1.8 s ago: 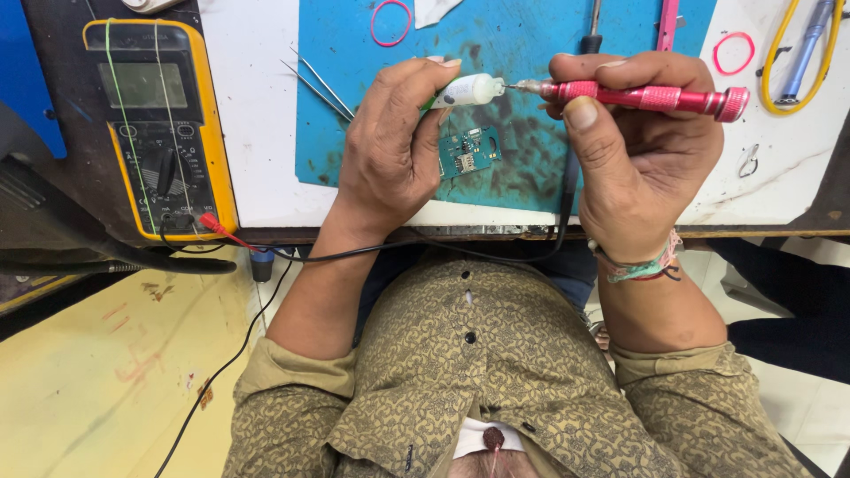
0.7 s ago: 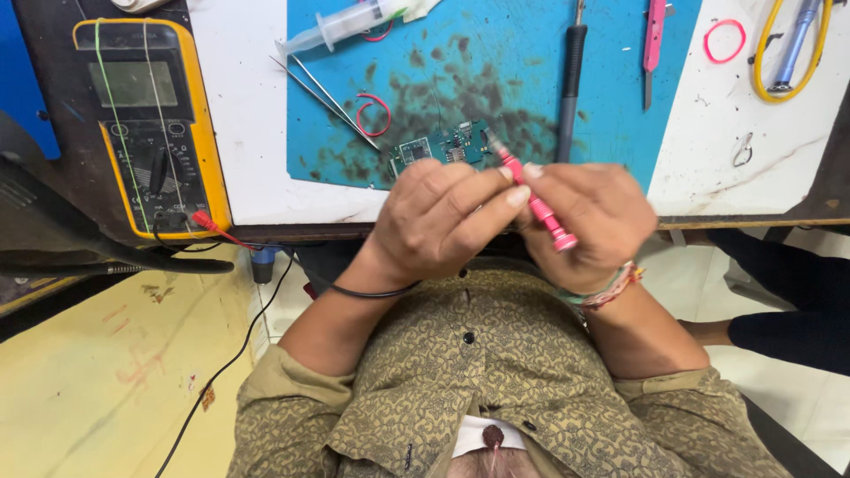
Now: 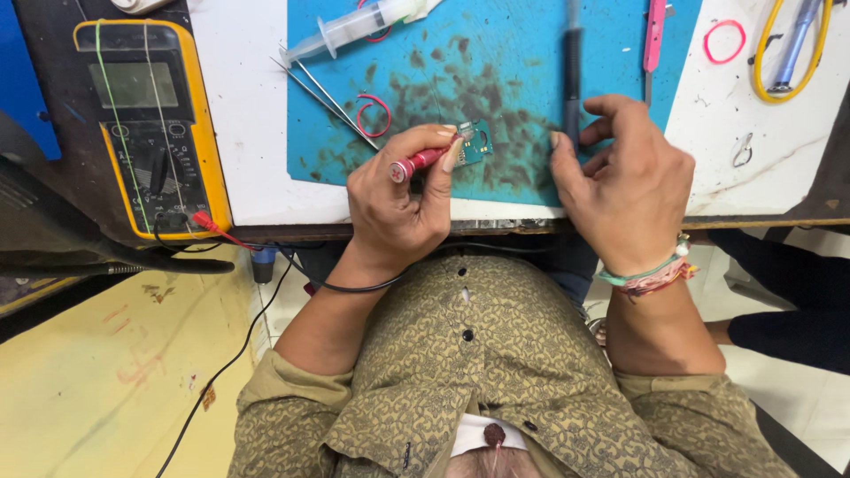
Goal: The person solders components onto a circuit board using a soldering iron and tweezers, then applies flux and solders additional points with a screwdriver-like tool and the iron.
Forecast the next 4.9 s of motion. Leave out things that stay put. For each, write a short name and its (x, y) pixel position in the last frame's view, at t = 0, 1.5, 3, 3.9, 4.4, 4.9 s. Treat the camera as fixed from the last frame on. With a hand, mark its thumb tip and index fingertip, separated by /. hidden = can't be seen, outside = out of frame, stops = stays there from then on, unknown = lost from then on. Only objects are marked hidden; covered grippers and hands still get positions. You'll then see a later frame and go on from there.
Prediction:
red precision screwdriver: (425, 158) (426, 173) (425, 172) (427, 173) (416, 172) (423, 185)
black and grey soldering iron: (571, 93) (529, 225) (530, 221) (530, 220) (547, 205) (525, 214)
right hand: (553, 136)/(588, 110) (507, 202)/(524, 197) (512, 199)/(526, 196) (511, 201)/(527, 198) (526, 197)/(542, 180) (500, 193)/(518, 188)

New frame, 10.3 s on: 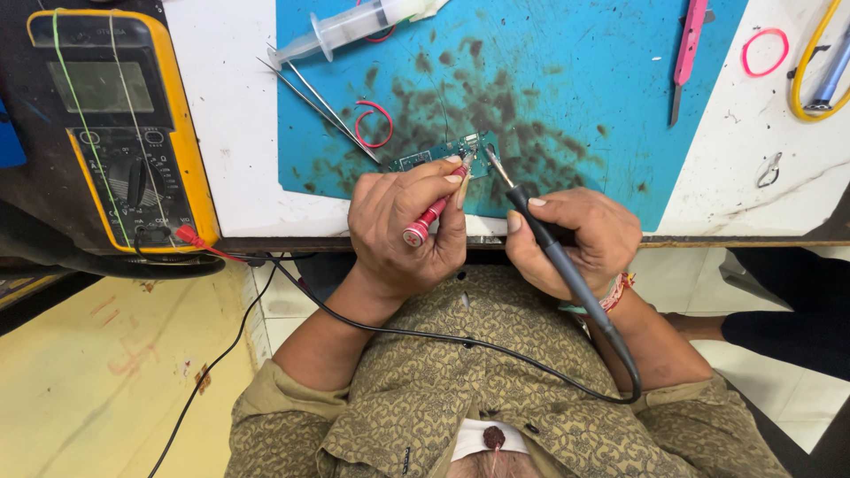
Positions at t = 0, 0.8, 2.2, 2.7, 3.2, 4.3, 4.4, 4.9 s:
red precision screwdriver: (434, 210) (435, 211) (434, 212) (435, 212) (434, 212) (421, 202) (418, 206) (424, 213)
black and grey soldering iron: (550, 247) (546, 249) (550, 248) (547, 249) (546, 249) (554, 244) (562, 240) (568, 222)
green circuit board: (446, 150) (446, 150) (446, 150) (446, 150) (446, 150) (446, 150) (457, 159) (488, 164)
curved metal tweezers: (321, 109) (321, 109) (321, 109) (321, 109) (321, 109) (321, 109) (327, 109) (314, 176)
left hand: (462, 185)/(446, 178) (464, 185)/(447, 177) (463, 185)/(445, 179) (464, 188)/(447, 179) (464, 188)/(447, 178) (450, 185)/(433, 180) (449, 186)/(429, 180) (446, 216)/(431, 201)
right hand: (516, 210)/(542, 203) (511, 213)/(535, 207) (515, 210)/(538, 205) (513, 213)/(536, 208) (511, 213)/(534, 208) (521, 209)/(541, 197) (521, 205)/(530, 189) (523, 189)/(552, 159)

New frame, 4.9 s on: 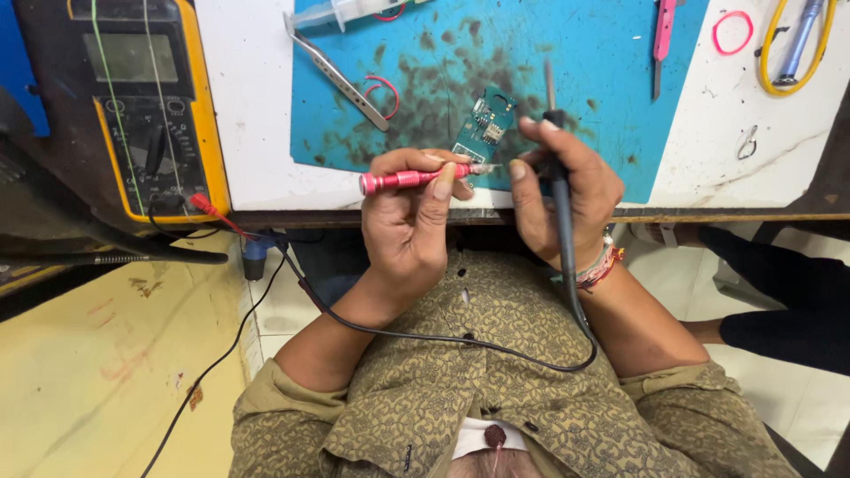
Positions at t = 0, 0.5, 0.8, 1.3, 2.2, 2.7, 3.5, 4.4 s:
red precision screwdriver: (425, 175) (373, 157) (373, 170) (404, 192) (398, 165) stops
black and grey soldering iron: (559, 186) (516, 154) (504, 155) (523, 184) (521, 202) stops
green circuit board: (483, 129) (473, 138) (472, 134) (474, 102) stops
left hand: (445, 179)/(432, 164) (399, 158)/(376, 145) (398, 169)/(377, 156) (428, 186)/(415, 174) (424, 149)/(406, 142) stops
right hand: (516, 159)/(541, 124) (445, 179)/(514, 97) (466, 179)/(494, 105) (524, 167)/(503, 139) (489, 174)/(502, 157) (482, 174)/(497, 167) stops

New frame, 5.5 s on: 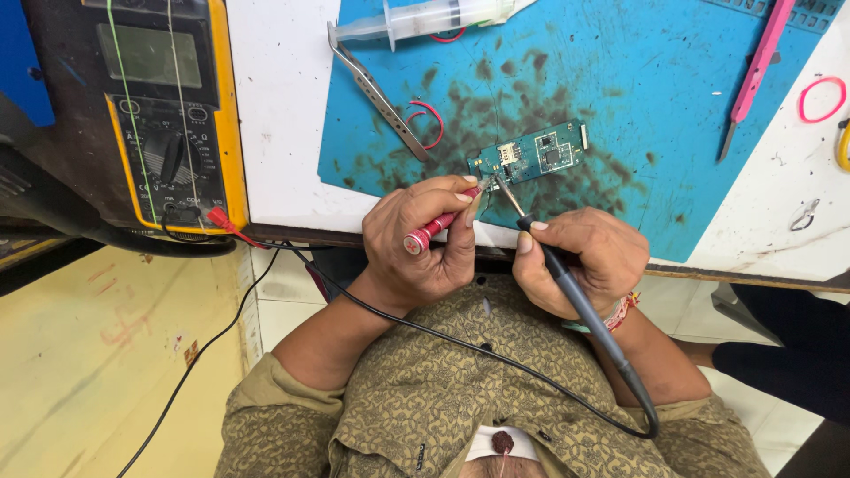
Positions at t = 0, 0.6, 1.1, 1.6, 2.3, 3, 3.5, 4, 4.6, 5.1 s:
black and grey soldering iron: (559, 274) (558, 273) (591, 266) (586, 264) stops
right hand: (524, 231)/(544, 229) (525, 230)/(543, 229) (543, 226)/(569, 213) (534, 221)/(554, 215) stops

